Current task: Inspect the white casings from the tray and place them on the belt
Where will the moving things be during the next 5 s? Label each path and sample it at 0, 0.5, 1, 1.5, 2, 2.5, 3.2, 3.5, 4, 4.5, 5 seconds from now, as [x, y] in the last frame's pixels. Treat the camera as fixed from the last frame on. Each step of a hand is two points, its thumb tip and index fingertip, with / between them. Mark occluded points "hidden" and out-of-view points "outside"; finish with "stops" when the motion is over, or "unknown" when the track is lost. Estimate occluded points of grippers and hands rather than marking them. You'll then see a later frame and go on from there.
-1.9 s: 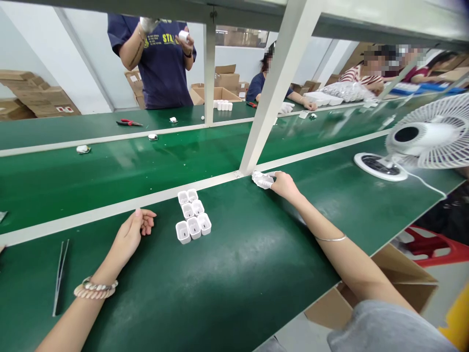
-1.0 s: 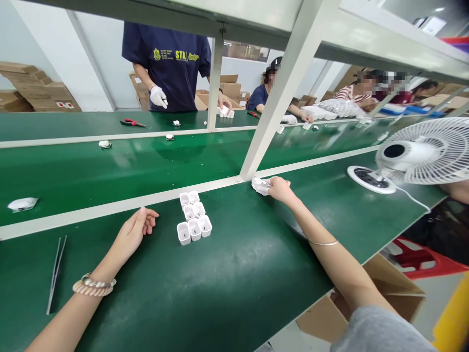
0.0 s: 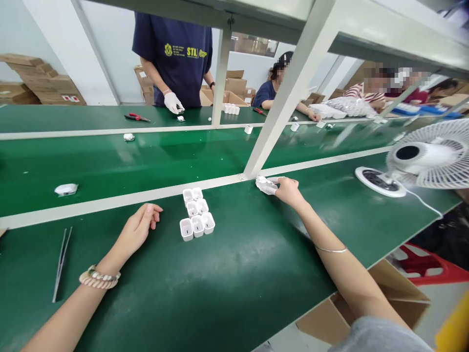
white plastic casing: [186, 229] [186, 229] [183, 230] [178, 229] [176, 225] [167, 236] [175, 245] [175, 244] [174, 243] [174, 243] [166, 240]
white-topped circuit module: [66, 189] [66, 189] [66, 189] [85, 186] [184, 220] [180, 242] [177, 249] [178, 247] [177, 244] [179, 245] [174, 239]
left hand: [155, 206]/[163, 211] [189, 241]/[183, 220] [190, 240]/[182, 225] [186, 239]/[179, 225] [182, 233]/[181, 215] [180, 233]/[173, 228] [183, 237]/[183, 233] [182, 235]/[182, 231] [181, 234]/[182, 232] [182, 236]/[182, 233] [181, 234]/[177, 230]
right hand: [276, 189]/[275, 189] [273, 183]/[273, 177] [136, 190]/[142, 185] [100, 190]/[111, 180] [200, 222]/[198, 200] [197, 244]/[195, 224] [190, 250]/[186, 231] [189, 251]/[187, 228] [187, 251]/[185, 226] [184, 259]/[192, 220] [188, 263]/[188, 236]

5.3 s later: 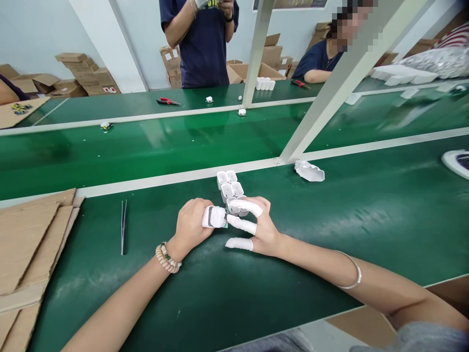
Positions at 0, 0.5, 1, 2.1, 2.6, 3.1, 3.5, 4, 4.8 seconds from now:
white plastic casing: [208, 217] [212, 221] [215, 224] [275, 137] [239, 152] [302, 168] stops
left hand: [216, 213]/[213, 210] [216, 216]/[216, 214] [220, 217]/[217, 216] [220, 209]/[211, 186] [213, 207]/[211, 188] [208, 203]/[208, 188] [208, 204]/[208, 189] [204, 204]/[206, 190] [215, 208]/[218, 195]
right hand: [226, 242]/[226, 221] [224, 243]/[223, 225] [221, 245]/[217, 226] [240, 154]/[242, 141] [244, 152]/[247, 140] [260, 183]/[256, 164] [256, 187]/[252, 170] [253, 187]/[249, 172] [253, 196]/[249, 192]

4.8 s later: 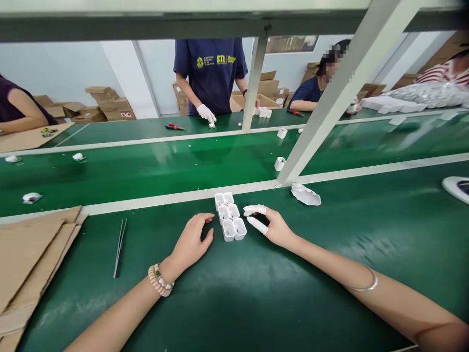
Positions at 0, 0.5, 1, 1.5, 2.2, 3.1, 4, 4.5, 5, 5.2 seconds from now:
left hand: [212, 229]/[215, 217] [215, 233]/[220, 216] [218, 236]/[218, 232] [222, 240]/[222, 236] [221, 239]/[221, 235] [222, 240]/[222, 224] [224, 244]/[224, 235] [224, 243]/[225, 234] unknown
right hand: [249, 219]/[245, 214] [247, 227]/[237, 214] [248, 226]/[247, 226] [246, 233]/[243, 231] [246, 234]/[242, 230] [243, 239]/[242, 222] unknown

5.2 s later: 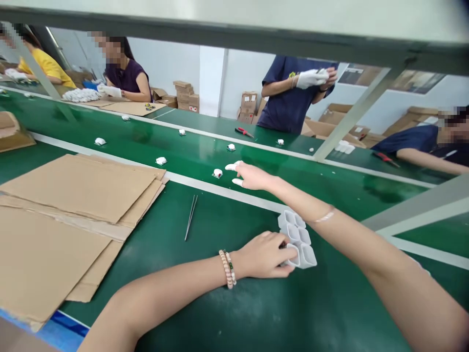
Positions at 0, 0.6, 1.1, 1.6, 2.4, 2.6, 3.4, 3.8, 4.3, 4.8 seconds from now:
white plastic casing: [293, 255] [289, 244] [289, 237] [278, 242] [279, 241] [280, 242] [281, 240] [284, 245] [292, 246] [294, 245]
white-topped circuit module: [218, 173] [243, 180] [363, 228] [339, 245] [319, 246] [318, 246] [305, 243] [301, 247] [306, 249] [298, 247]
left hand: [293, 269]/[290, 260] [294, 259]/[294, 238] [290, 245]/[285, 227] [279, 243]/[281, 232] [275, 241]/[280, 229] [274, 241]/[280, 230] [278, 242]/[279, 228] [275, 243]/[280, 232] [283, 248]/[284, 232] [284, 246]/[281, 230]
right hand: [235, 182]/[226, 172] [242, 185]/[240, 178] [324, 233]/[307, 208] [303, 254]/[299, 235] [299, 258]/[297, 240] [300, 258]/[299, 243] [295, 263]/[295, 261] [290, 274]/[301, 278] [289, 271]/[293, 268] [284, 269]/[292, 273]

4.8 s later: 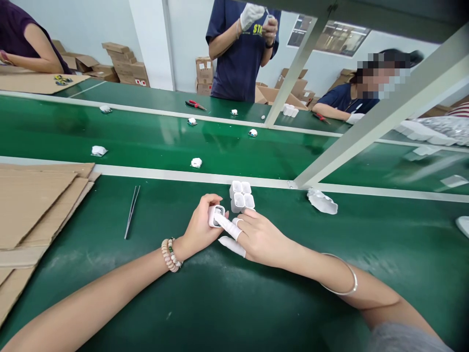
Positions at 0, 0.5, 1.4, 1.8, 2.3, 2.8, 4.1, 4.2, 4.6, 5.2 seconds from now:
white plastic casing: [216, 216] [225, 221] [267, 167] stops
white plastic casing: [239, 200] [236, 203] [230, 209] [220, 203] [213, 216] [211, 217] [213, 226] [213, 223] [261, 171] [270, 171]
white-topped circuit module: [196, 162] [196, 162] [196, 162] [231, 159] [222, 212] [212, 220] [217, 225] [219, 223] hidden hidden
white plastic casing: [236, 187] [236, 187] [236, 187] [236, 187] [236, 187] [236, 187] [236, 187] [236, 187] [236, 187] [227, 195]
left hand: [226, 216]/[221, 201] [231, 225]/[226, 200] [233, 219]/[233, 216] [227, 210]/[224, 194] [225, 213]/[230, 198] [222, 213]/[224, 188] [227, 222]/[225, 188] [227, 222]/[225, 187] [233, 213]/[237, 193] [226, 202]/[230, 204]
right hand: [226, 236]/[235, 237] [221, 233]/[219, 207] [231, 171]/[234, 161] [234, 166]/[235, 156] [235, 220]/[228, 199] [231, 225]/[226, 209] [224, 231]/[223, 221] [225, 230]/[225, 220] [263, 172]/[266, 164] [229, 166]/[226, 158]

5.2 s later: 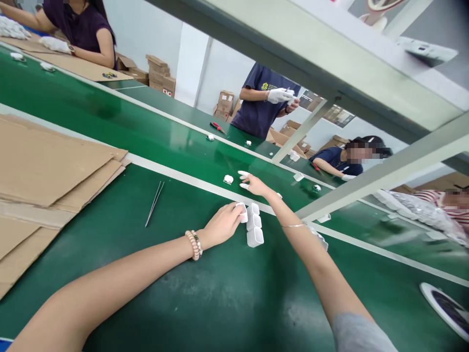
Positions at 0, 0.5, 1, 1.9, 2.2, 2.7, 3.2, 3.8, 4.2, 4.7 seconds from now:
white plastic casing: [286, 200] [296, 203] stops
white-topped circuit module: [229, 179] [241, 185] [280, 208] [275, 208] [273, 209] [270, 208] [273, 207] [273, 209] [274, 207] [268, 209]
left hand: [242, 216]/[244, 220] [241, 219]/[243, 205] [239, 216]/[244, 205] [238, 217]/[243, 203] [239, 217]/[244, 204] [240, 218]/[243, 204] [241, 218]/[243, 204] [243, 220]/[247, 206] [241, 217]/[243, 203] [239, 218]/[242, 203]
right hand: [242, 187]/[240, 179] [240, 191]/[238, 185] [255, 215]/[253, 203] [251, 218]/[252, 214] [250, 219]/[250, 214] [249, 219]/[248, 205] [250, 221]/[248, 211] [246, 229]/[245, 207] [249, 224]/[250, 201] [247, 227]/[242, 210]

